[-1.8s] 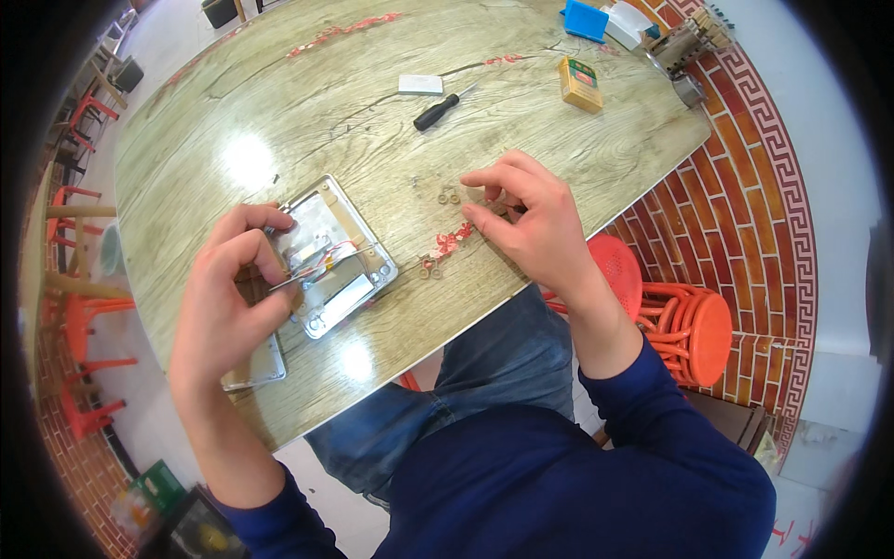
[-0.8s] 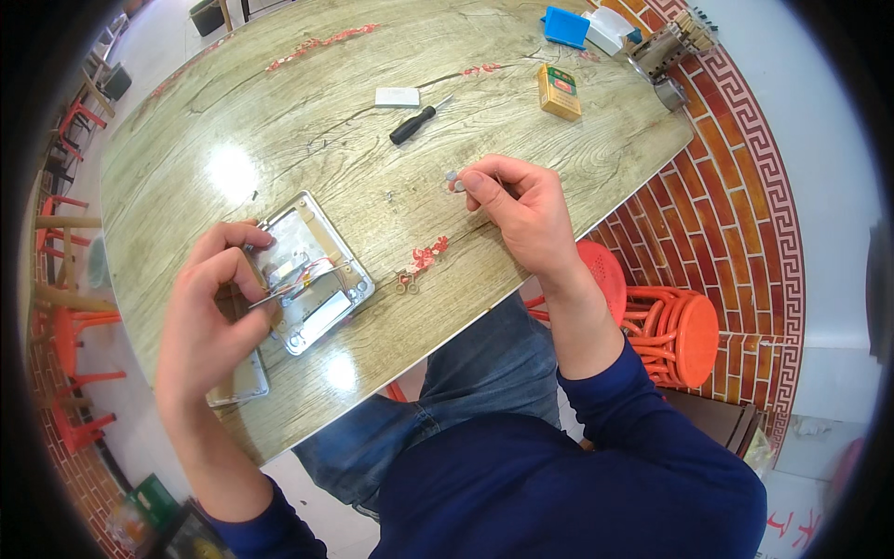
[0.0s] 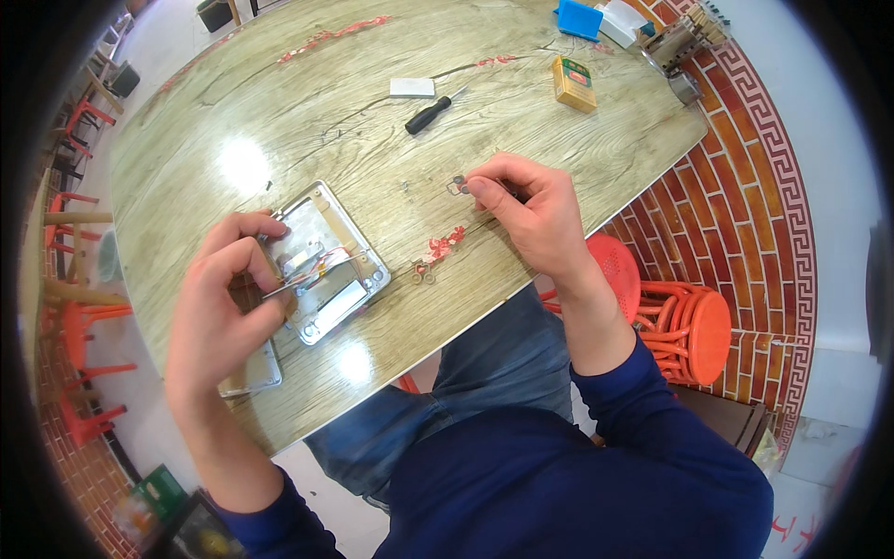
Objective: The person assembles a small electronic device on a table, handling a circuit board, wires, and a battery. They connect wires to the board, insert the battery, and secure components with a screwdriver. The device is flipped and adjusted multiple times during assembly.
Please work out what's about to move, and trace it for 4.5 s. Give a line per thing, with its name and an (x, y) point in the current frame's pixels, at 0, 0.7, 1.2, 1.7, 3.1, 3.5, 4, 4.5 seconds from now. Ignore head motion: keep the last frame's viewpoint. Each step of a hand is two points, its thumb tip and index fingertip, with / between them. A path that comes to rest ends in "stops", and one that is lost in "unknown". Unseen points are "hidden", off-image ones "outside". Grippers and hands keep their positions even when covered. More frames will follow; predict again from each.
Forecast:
green circuit board: (310, 274) (325, 264) (326, 266) (328, 267) (338, 283) (329, 278) (321, 267) (321, 269)
small gray button piece: (458, 186) (360, 320) (313, 331) stops
small gray button piece: (423, 273) (423, 273) (423, 273) (423, 273) (423, 273) (423, 273) (423, 274) (379, 276)
left hand: (274, 302)/(254, 295) (284, 291)/(262, 286) (286, 287)/(267, 285) (288, 289)/(266, 286) (291, 310)/(271, 286) (286, 300)/(263, 289) (287, 294)/(261, 297) (286, 298)/(266, 297)
right hand: (468, 185)/(464, 188) (378, 318)/(368, 306) (336, 330)/(334, 320) (335, 326)/(331, 316) (378, 312)/(354, 302) (452, 266)/(442, 241) (427, 280)/(422, 260) (391, 277)/(383, 260)

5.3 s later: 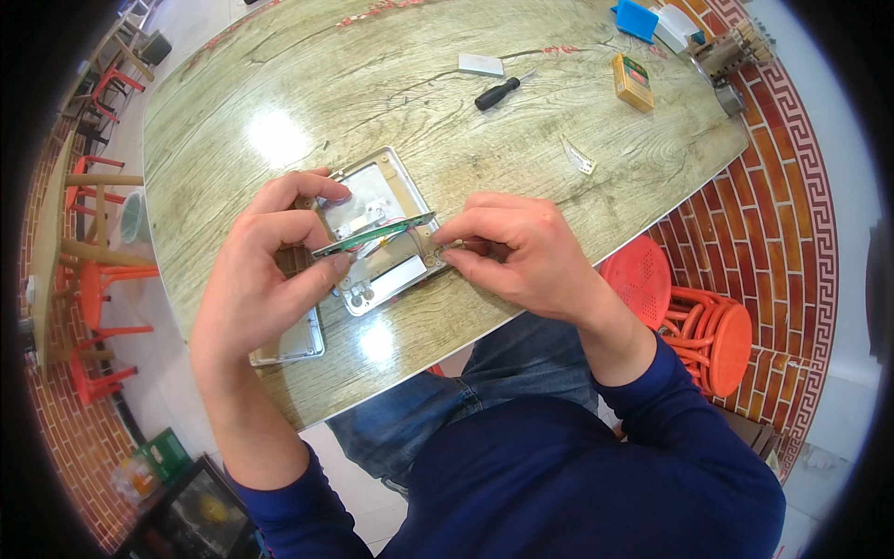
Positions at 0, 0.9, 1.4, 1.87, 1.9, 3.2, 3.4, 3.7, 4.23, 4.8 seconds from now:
green circuit board: (374, 235) (375, 234) (376, 234) (382, 250) (382, 252) (392, 269) stops
left hand: (338, 263)/(315, 260) (337, 264)/(315, 263) (338, 265)/(314, 262) (337, 273)/(318, 262) (336, 276)/(319, 262) (351, 307)/(337, 259) (353, 306)/(339, 274) (359, 303)/(349, 292) stops
right hand: (448, 257)/(439, 240) (447, 256)/(438, 244) (459, 253)/(444, 243) (476, 236)/(459, 228) (476, 234)/(459, 225) (452, 257)/(432, 235) (451, 254)/(430, 234) (451, 252)/(429, 235) (448, 257)/(430, 235) (444, 254)/(426, 233)

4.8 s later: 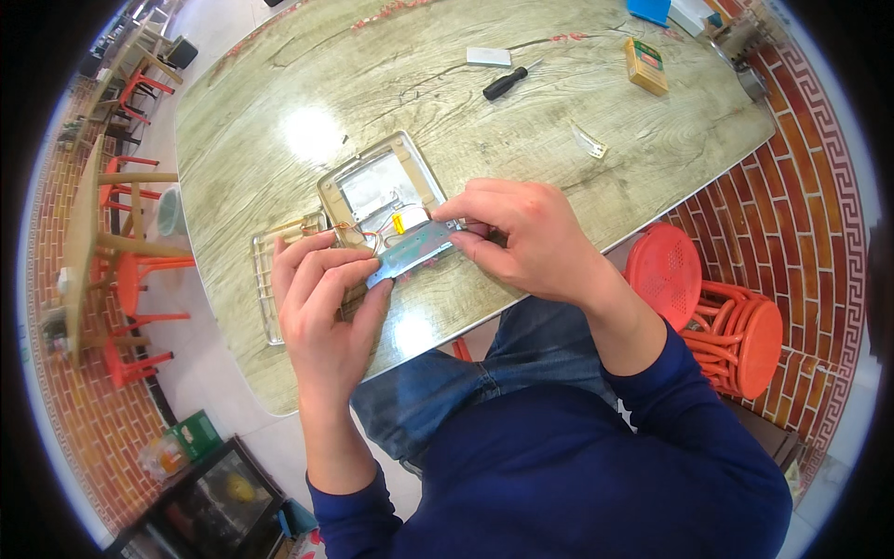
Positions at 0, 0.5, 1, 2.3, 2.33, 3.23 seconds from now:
green circuit board: (413, 252) (415, 252) (415, 251) (411, 235) (410, 236) (397, 223)
small battery with yellow tape: (409, 219) (410, 224) (409, 221) (403, 212) (403, 212) (392, 202)
left hand: (378, 283)/(369, 268) (377, 284)/(372, 277) (378, 281)/(372, 271) (406, 256)/(394, 255) (406, 255)/(394, 255) (393, 242)/(380, 243)
right hand: (457, 237)/(439, 217) (457, 247)/(442, 223) (453, 251)/(448, 232) (435, 196)/(443, 172) (432, 193)/(442, 170) (412, 171)/(419, 178)

